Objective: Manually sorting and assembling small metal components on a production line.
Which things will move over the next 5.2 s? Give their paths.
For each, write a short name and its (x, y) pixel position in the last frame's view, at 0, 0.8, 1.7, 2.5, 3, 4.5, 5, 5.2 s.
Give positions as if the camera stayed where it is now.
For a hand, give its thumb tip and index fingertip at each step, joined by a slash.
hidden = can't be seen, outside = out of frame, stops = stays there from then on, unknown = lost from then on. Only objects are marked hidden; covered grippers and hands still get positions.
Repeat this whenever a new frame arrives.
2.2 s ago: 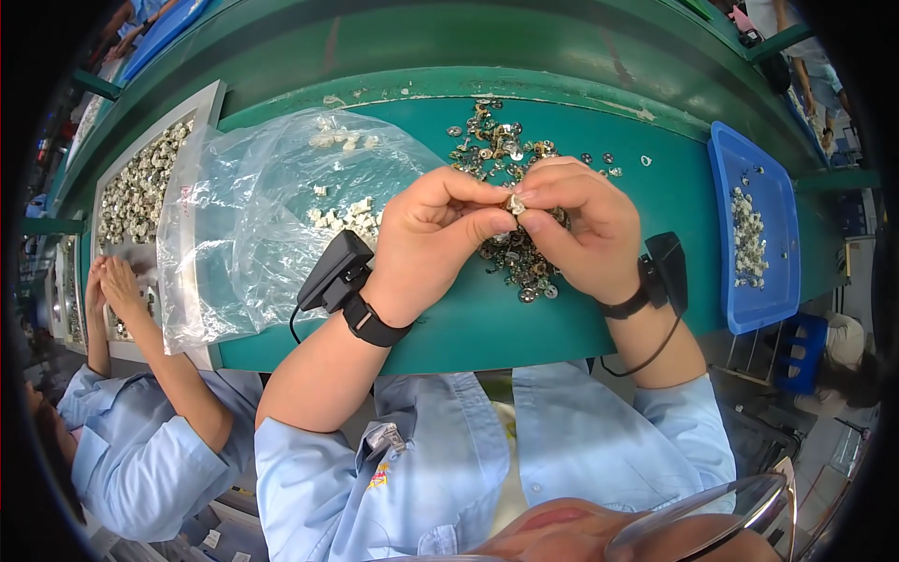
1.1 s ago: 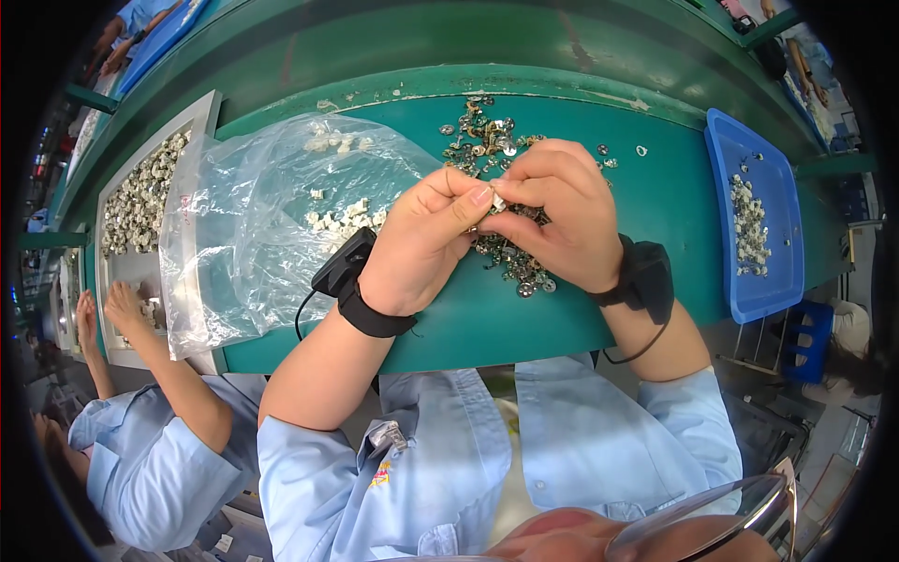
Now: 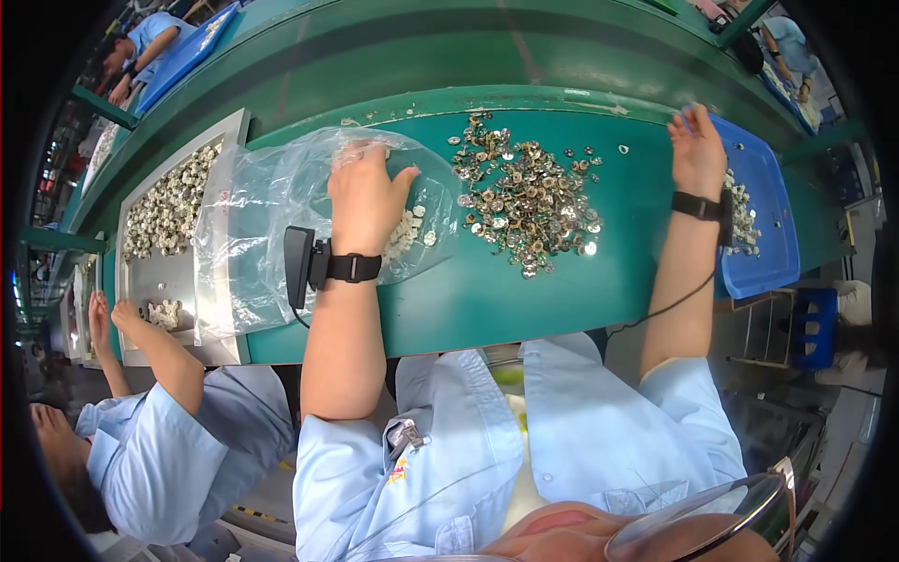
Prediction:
small white plastic part: hidden hidden (454, 199) (461, 196) (454, 195) (505, 183) (511, 183) (511, 176)
small green and metal disc: hidden hidden (500, 176) (502, 182) (501, 184) (464, 166) (487, 184) (488, 179)
left hand: (403, 169)/(390, 152) (420, 171)/(431, 158) (496, 193)/(493, 174) (493, 197)/(491, 175) (488, 193)/(490, 177) (454, 162)/(467, 153) (475, 183)/(485, 171) (478, 183)/(484, 170)
right hand: (703, 110)/(693, 108) (554, 164)/(548, 148) (518, 173)/(501, 156) (515, 189)/(505, 156) (519, 187)/(509, 144) (516, 193)/(506, 174) (517, 197)/(503, 172) (517, 192)/(504, 165)

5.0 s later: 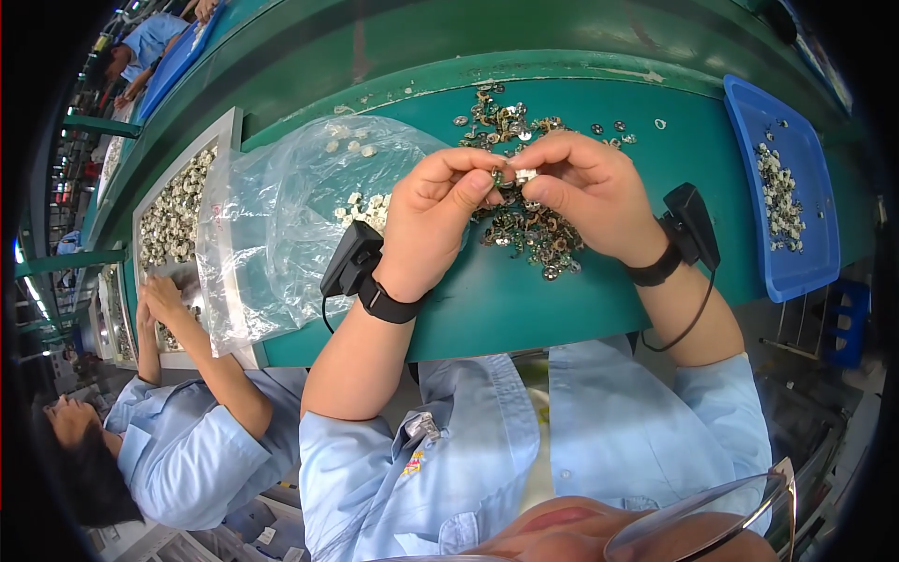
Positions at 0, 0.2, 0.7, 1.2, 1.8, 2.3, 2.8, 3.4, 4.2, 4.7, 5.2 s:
small white plastic part: (525, 176) (525, 167) (516, 179) (515, 187) (516, 188) (520, 190) (517, 194) (511, 200) (504, 191) hidden hidden
small green and metal disc: (497, 176) (498, 169) (505, 177) (507, 186) (508, 186) (511, 189) (510, 194) hidden hidden hidden hidden
left hand: (483, 176)/(495, 160) (487, 175)/(494, 159) (498, 188)/(492, 169) (495, 195)/(493, 184) (498, 196)/(493, 187) (497, 198)/(493, 193) (501, 201)/(496, 193) (498, 194)/(499, 187) (484, 176)/(485, 146) (423, 173)/(411, 148) (412, 202)/(397, 189)
right hand: (534, 192)/(515, 162) (533, 186)/(516, 154) (526, 199)/(513, 168) (525, 205)/(518, 180) (524, 208)/(520, 184) (525, 211)/(522, 188) (525, 212)/(522, 192) (518, 219)/(509, 189) (516, 205)/(509, 177) (775, 113)/(759, 98) (522, 170)/(511, 134)

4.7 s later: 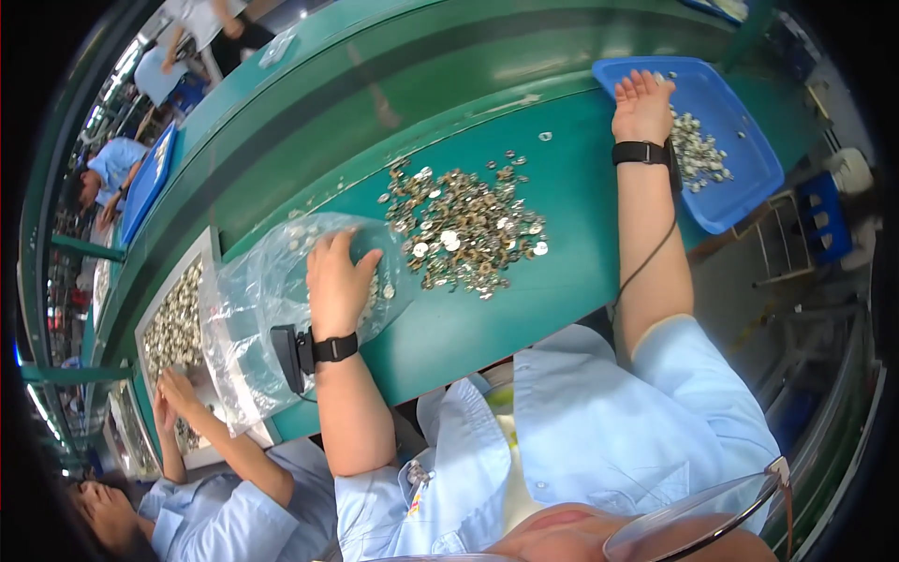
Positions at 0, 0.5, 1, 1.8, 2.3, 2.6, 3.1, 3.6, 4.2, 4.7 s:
small white plastic part: hidden (365, 272) hidden hidden hidden hidden hidden (392, 241) (406, 244) (401, 242)
left hand: (367, 250)/(353, 233) (365, 276)/(351, 268) (385, 238)/(382, 227) (395, 240)/(397, 227) (399, 241)/(401, 229) (398, 240)/(400, 228) (398, 241)/(397, 226) (397, 243)/(390, 232) (408, 242)/(402, 216) (403, 247)/(408, 230)
right hand: (645, 69)/(628, 65) (439, 222)/(422, 196) (441, 234)/(438, 218) (441, 231)/(440, 224) (441, 247)/(433, 230) (433, 239)/(424, 223) (433, 230)/(425, 217) (430, 216)/(422, 208) (417, 237)/(411, 233) (409, 245)/(397, 235)

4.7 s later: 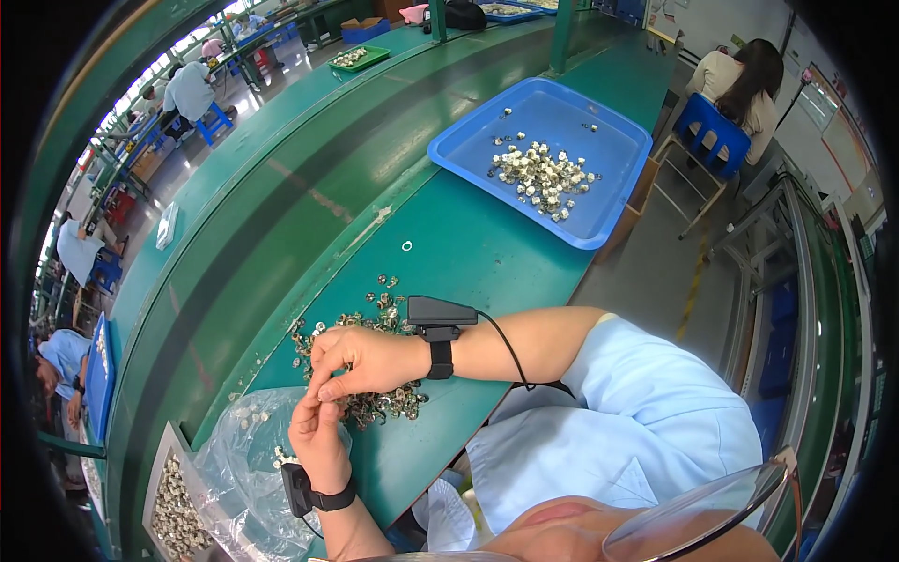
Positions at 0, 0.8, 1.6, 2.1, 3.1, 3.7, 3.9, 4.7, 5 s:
small white plastic part: (322, 398) (312, 400) hidden hidden (338, 379) (342, 395) (331, 397) stops
small green and metal disc: hidden hidden (318, 398) (319, 401) (332, 396) (339, 401) (327, 400) (326, 400) hidden
left hand: (326, 403)/(325, 385) (313, 404)/(311, 391) (324, 407)/(302, 393) (325, 411)/(310, 406) (338, 407)/(323, 392) (346, 411)/(334, 399) (339, 408)/(327, 396) stops
right hand: (327, 403)/(315, 397) (332, 406)/(315, 396) (346, 399)/(331, 397) (351, 399)/(334, 398) (347, 390)/(334, 373) (355, 409)/(342, 393) (345, 402)/(333, 397) stops

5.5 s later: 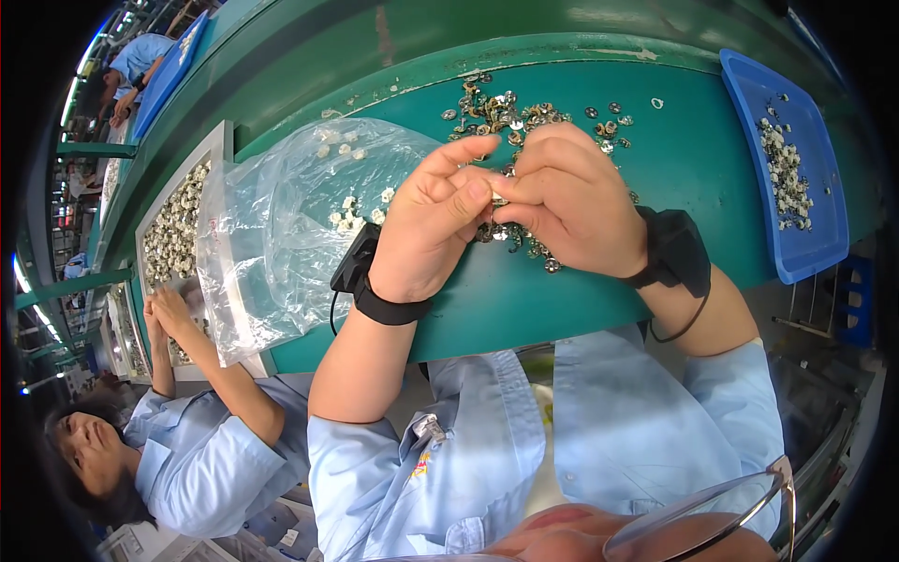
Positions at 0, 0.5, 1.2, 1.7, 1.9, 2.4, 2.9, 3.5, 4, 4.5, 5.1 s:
small green and metal disc: hidden hidden hidden hidden (527, 146) (538, 143) (515, 160) (510, 187) (512, 174) (511, 177) (515, 164)
left hand: (482, 176)/(500, 152) (422, 159)/(410, 138) (437, 173)/(433, 150) (475, 166)/(478, 144) (493, 178)/(496, 159) (511, 190)/(503, 159) (499, 190)/(505, 165) (499, 195)/(508, 183) (503, 197)/(514, 186) (498, 188)/(505, 175) (511, 192)/(495, 154)
right hand: (502, 214)/(501, 189) (692, 44)/(671, 36) (560, 106)/(550, 90) (539, 155)/(538, 147) (544, 148)/(539, 141) (549, 146)/(524, 114) (531, 168)/(516, 144) (522, 187)/(513, 171) (535, 167)/(529, 156) (540, 168)/(535, 156) (537, 173)/(536, 161)

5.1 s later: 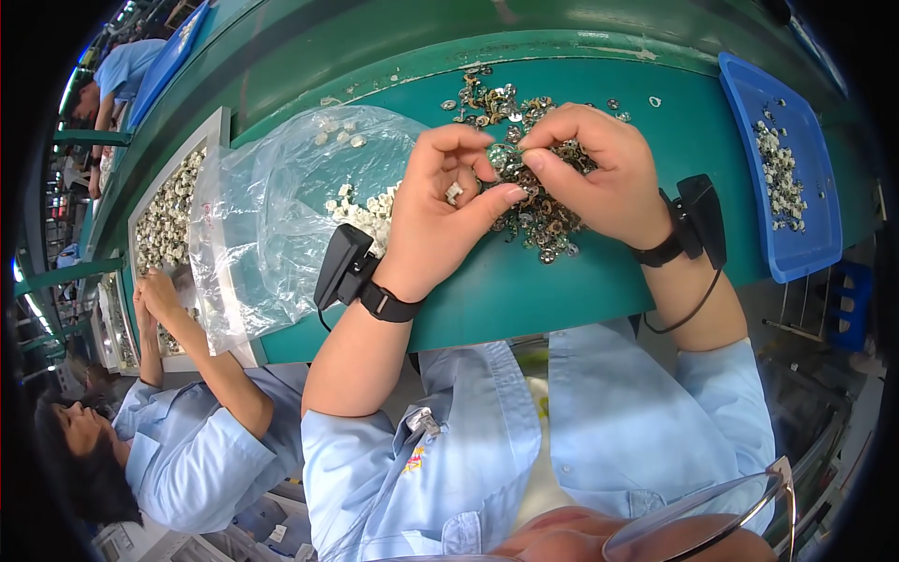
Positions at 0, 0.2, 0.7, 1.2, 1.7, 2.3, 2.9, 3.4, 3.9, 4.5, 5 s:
small white plastic part: (454, 192) (443, 189) (454, 177) (482, 166) (507, 157) (517, 143) (509, 155) (494, 162) (501, 164) (502, 168) (506, 175)
small green and metal disc: (514, 153) (505, 168) (486, 172) (520, 226) (481, 161) (485, 156) (495, 162) (484, 159) (492, 165) (494, 169) (498, 175)
left hand: (508, 181)/(494, 144) (501, 180)/(478, 147) (479, 186)/(472, 172) (515, 230)/(511, 211) (465, 158)/(480, 141) (476, 161)/(485, 134) (484, 171)/(484, 144) (480, 174)/(473, 152) (486, 182)/(475, 158) (488, 188)/(475, 173) (490, 193)/(481, 178)
right hand: (535, 163)/(535, 151) (529, 171)/(529, 160) (512, 191)/(507, 176) (509, 194)/(499, 174) (519, 168)/(508, 148) (526, 161)/(508, 132) (524, 164)/(505, 144) (514, 170)/(503, 151) (512, 179)/(505, 155) (515, 184)/(509, 161) (519, 191)/(514, 169)

